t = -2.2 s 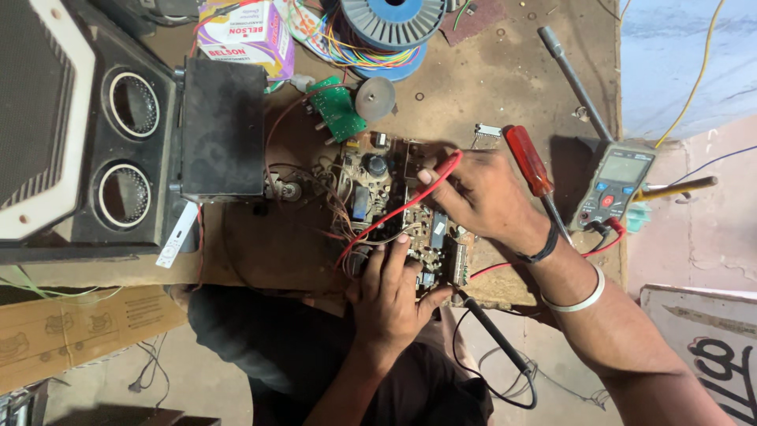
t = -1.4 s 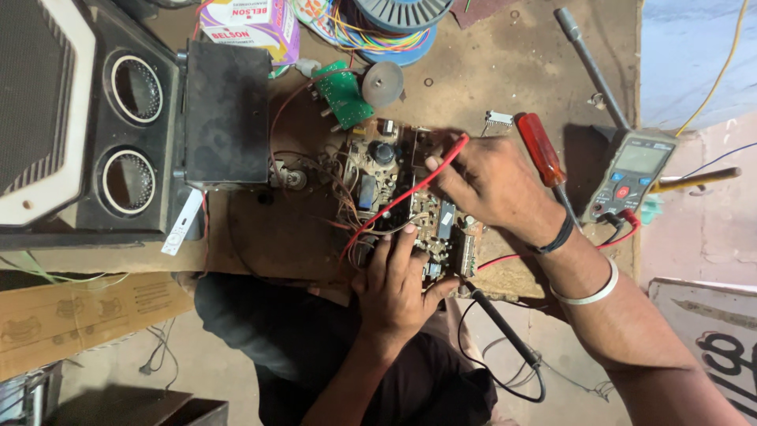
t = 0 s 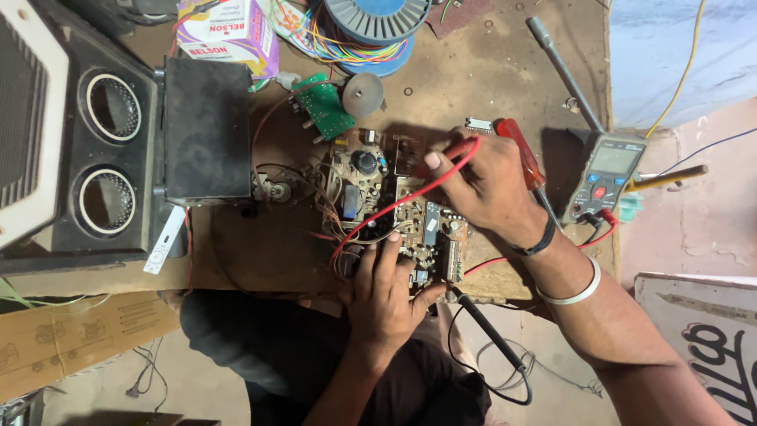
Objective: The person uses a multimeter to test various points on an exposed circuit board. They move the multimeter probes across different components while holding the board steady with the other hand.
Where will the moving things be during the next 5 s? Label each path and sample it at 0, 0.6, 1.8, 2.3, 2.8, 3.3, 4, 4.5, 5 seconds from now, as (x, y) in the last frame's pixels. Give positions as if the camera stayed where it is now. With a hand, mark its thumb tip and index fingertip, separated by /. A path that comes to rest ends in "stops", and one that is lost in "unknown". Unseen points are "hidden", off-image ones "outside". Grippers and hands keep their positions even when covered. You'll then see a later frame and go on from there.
red multimeter probe: (461, 149) (429, 169) (419, 169) (420, 169) (414, 171) (420, 170) (429, 164) (430, 164) (446, 154)
left hand: (444, 281)/(408, 260) (445, 282)/(407, 263) (441, 288)/(405, 262) (441, 284)/(405, 263) (440, 286)/(403, 267) (441, 287)/(405, 263) (445, 280)/(409, 259) (447, 280)/(411, 259) (459, 271)/(419, 255)
right hand: (429, 157)/(443, 166) (407, 184)/(415, 173) (403, 187)/(398, 167) (402, 187)/(390, 166) (402, 190)/(390, 165) (402, 187)/(392, 167) (407, 183)/(397, 163) (409, 181)/(400, 158) (427, 167)/(424, 155)

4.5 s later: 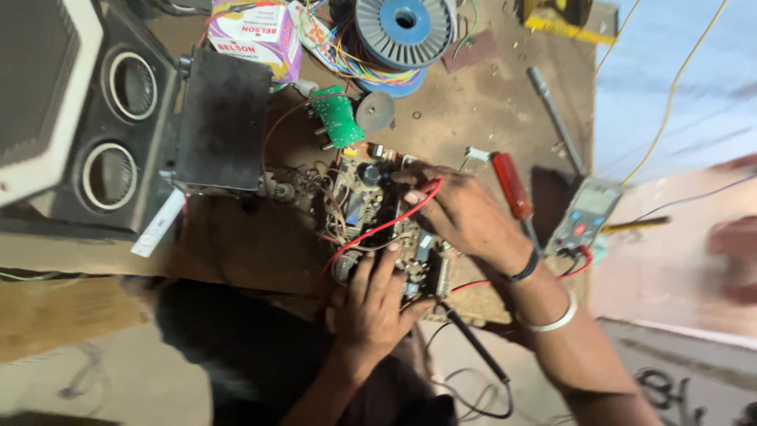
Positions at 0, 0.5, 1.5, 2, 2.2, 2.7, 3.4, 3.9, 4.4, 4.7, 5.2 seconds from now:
red multimeter probe: (432, 186) (445, 180) (425, 186) (426, 186) (426, 187) (437, 191) (435, 200) (433, 204) (432, 204) (433, 202) (435, 198)
right hand: (410, 199)/(403, 177) (426, 189)/(423, 177) (428, 193)/(427, 181) (426, 194)/(428, 183) (426, 194)/(428, 181) (430, 195)/(434, 190) (428, 203)/(438, 200) (431, 206)/(438, 205) (428, 207)/(437, 202) (429, 204)/(437, 201) (428, 198)/(435, 197)

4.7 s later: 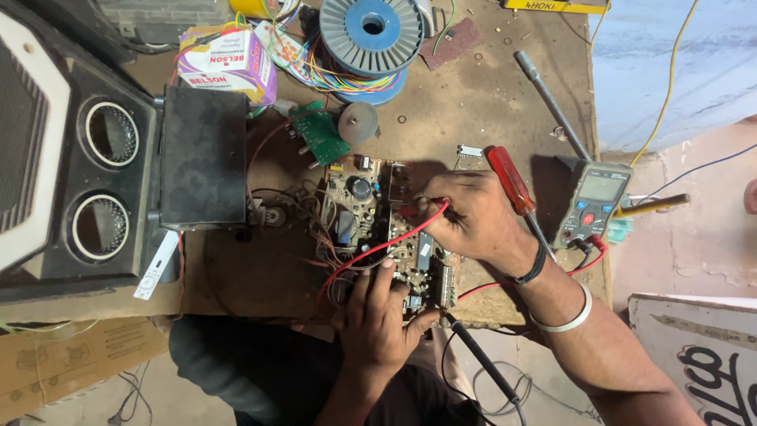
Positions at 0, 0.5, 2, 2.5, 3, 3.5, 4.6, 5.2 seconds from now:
red multimeter probe: (427, 207) (428, 203) (427, 204) (436, 206) (429, 216) (413, 239) (430, 232) (452, 209)
right hand: (423, 210)/(431, 206) (421, 204)/(428, 202) (420, 204)/(426, 203) (425, 205)/(438, 209) (413, 229)/(412, 223) (415, 246)/(411, 226) (419, 238)/(408, 224) (461, 179)/(438, 205)

